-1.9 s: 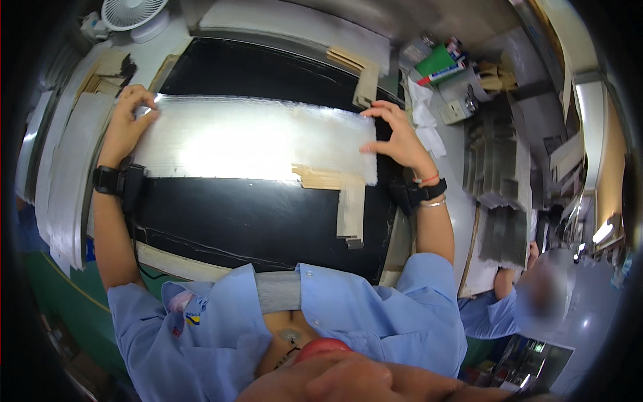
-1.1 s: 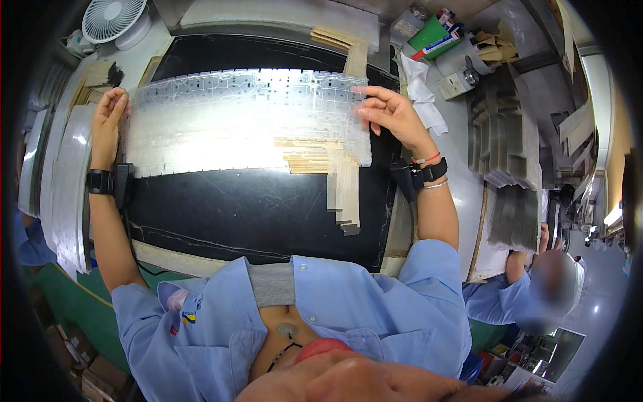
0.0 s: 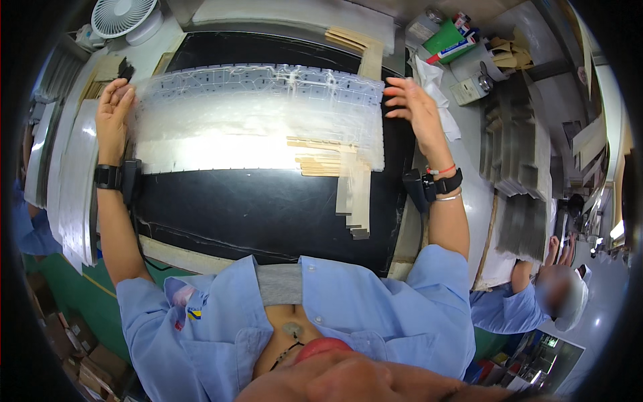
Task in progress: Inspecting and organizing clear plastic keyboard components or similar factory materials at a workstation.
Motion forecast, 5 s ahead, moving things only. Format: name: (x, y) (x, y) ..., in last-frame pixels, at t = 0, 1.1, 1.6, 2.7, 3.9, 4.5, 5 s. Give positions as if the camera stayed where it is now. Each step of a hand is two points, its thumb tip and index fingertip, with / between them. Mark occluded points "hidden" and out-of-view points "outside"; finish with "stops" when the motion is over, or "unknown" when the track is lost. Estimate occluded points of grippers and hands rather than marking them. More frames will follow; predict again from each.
clear keyboard membrane sheet with tan tail: (256, 104) (253, 121) (255, 124) (251, 127) (248, 127) (250, 129) (251, 134)
left hand: (127, 94)/(126, 80) (132, 98)/(134, 91) (135, 99)/(137, 91) (137, 117)/(139, 103) (288, 163)/(308, 118) (283, 169)/(310, 139) (194, 246)/(183, 234)
right hand: (408, 82)/(387, 86) (375, 120)/(382, 93) (313, 190)/(308, 174) (313, 197)/(318, 180) (311, 153)/(305, 153) (307, 155)/(302, 157) (334, 138)/(334, 131)

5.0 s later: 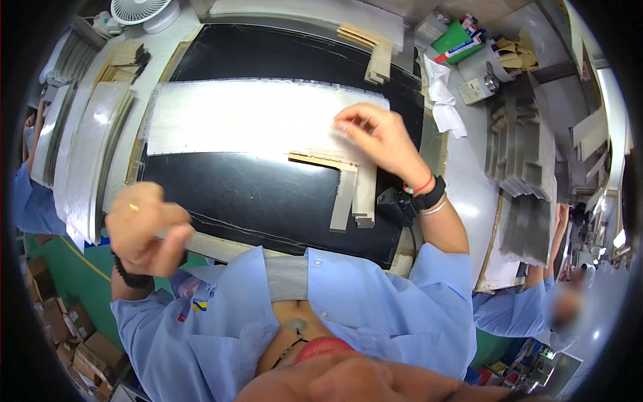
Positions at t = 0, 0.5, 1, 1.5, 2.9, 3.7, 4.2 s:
clear keyboard membrane sheet with tan tail: (263, 116) (266, 116) (265, 89) (266, 92) (275, 81) (306, 19) (304, 6)
left hand: (199, 222)/(189, 209) (153, 111)/(151, 93) (143, 82)/(147, 77) (144, 84)/(147, 80) (150, 83)/(137, 61) (152, 81)/(131, 61) (173, 95)/(171, 84)
right hand: (343, 128)/(342, 122) (368, 110)/(368, 90) (396, 86)/(377, 85) (380, 110)/(375, 92) (409, 88)/(404, 80) (421, 56)/(415, 48) (375, 110)/(377, 96)

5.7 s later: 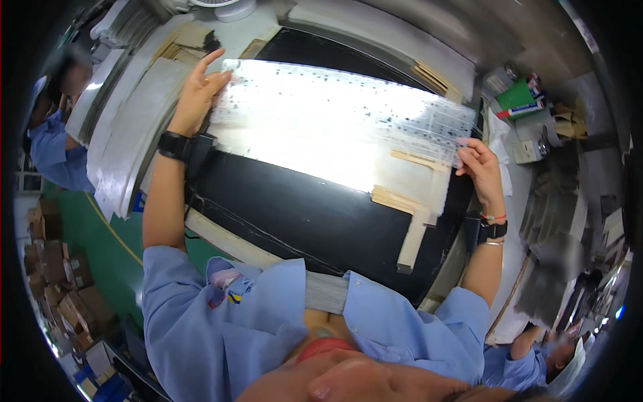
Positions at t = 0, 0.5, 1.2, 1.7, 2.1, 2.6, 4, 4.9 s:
clear keyboard membrane sheet with tan tail: (350, 109) (362, 106) (387, 37) (387, 37) (387, 37) (387, 37) hidden hidden
clear keyboard membrane sheet with tan tail: hidden hidden (334, 142) (340, 116) (341, 119) (341, 114) (388, 36) (388, 36)
clear keyboard membrane sheet with tan tail: hidden hidden hidden hidden hidden hidden (335, 141) (334, 117)
left hand: (228, 75)/(225, 54) (234, 79)/(231, 46) (235, 102)/(232, 86) (218, 66)/(224, 62) (219, 69)/(224, 65) (216, 68)/(219, 62) (234, 98)/(230, 81) (220, 71)/(217, 71)
right hand: (462, 152)/(457, 140) (478, 144)/(473, 135) (437, 172)/(439, 142) (459, 147)/(457, 140) (442, 178)/(437, 158) (443, 168)/(438, 151) (445, 151)/(454, 120) (439, 168)/(434, 151)

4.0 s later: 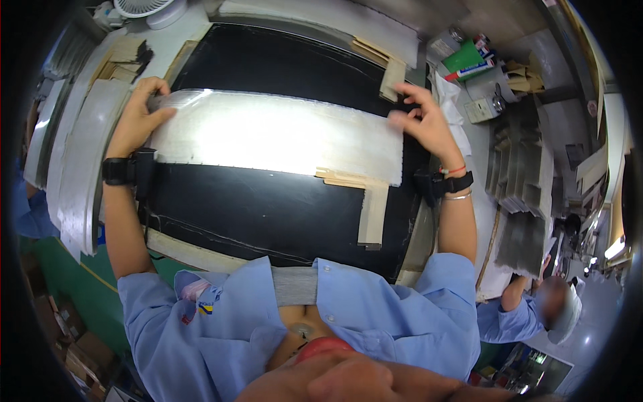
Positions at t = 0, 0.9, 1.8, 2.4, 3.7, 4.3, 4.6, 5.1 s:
clear keyboard membrane sheet with tan tail: (279, 131) (275, 106) (295, 97) (328, 12) (321, 8) (321, 8) (321, 8) hidden
clear keyboard membrane sheet with tan tail: hidden hidden hidden (274, 136) (286, 103) (295, 93) (305, 86) (321, 10)
left hand: (170, 107)/(164, 91) (153, 82)/(151, 83) (163, 84)/(157, 57) (179, 122)/(172, 70) (155, 83)/(156, 78) (165, 83)/(158, 58) (171, 84)/(157, 54) (176, 106)/(167, 97)
right hand: (393, 120)/(399, 88) (389, 138)/(381, 122) (420, 114)/(414, 105) (434, 63)/(428, 53) (396, 136)/(389, 118) (420, 113)/(415, 104) (431, 102)/(424, 94) (389, 139)/(388, 111)

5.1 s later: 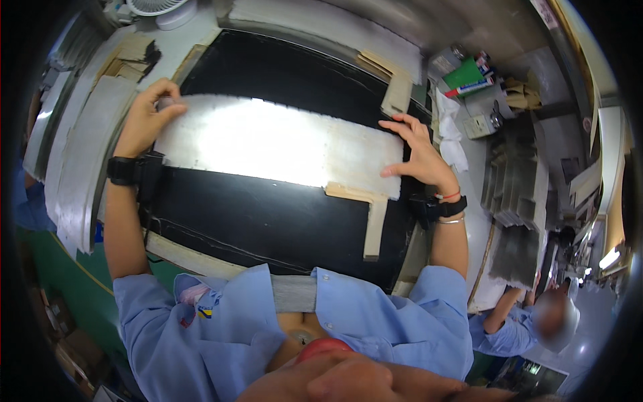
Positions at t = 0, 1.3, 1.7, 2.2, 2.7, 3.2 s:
clear keyboard membrane sheet with tan tail: (281, 141) (294, 118) (295, 108) (296, 103) (299, 102) (332, 25)
left hand: (183, 109)/(174, 99) (166, 83)/(167, 71) (171, 85)/(169, 59) (180, 86)/(176, 59) (187, 115)/(182, 60) (180, 129)/(180, 83)
right hand: (390, 153)/(390, 126) (400, 154)/(392, 136) (418, 133)/(412, 122) (428, 124)/(422, 115) (427, 126)/(421, 117) (426, 97)/(424, 82)

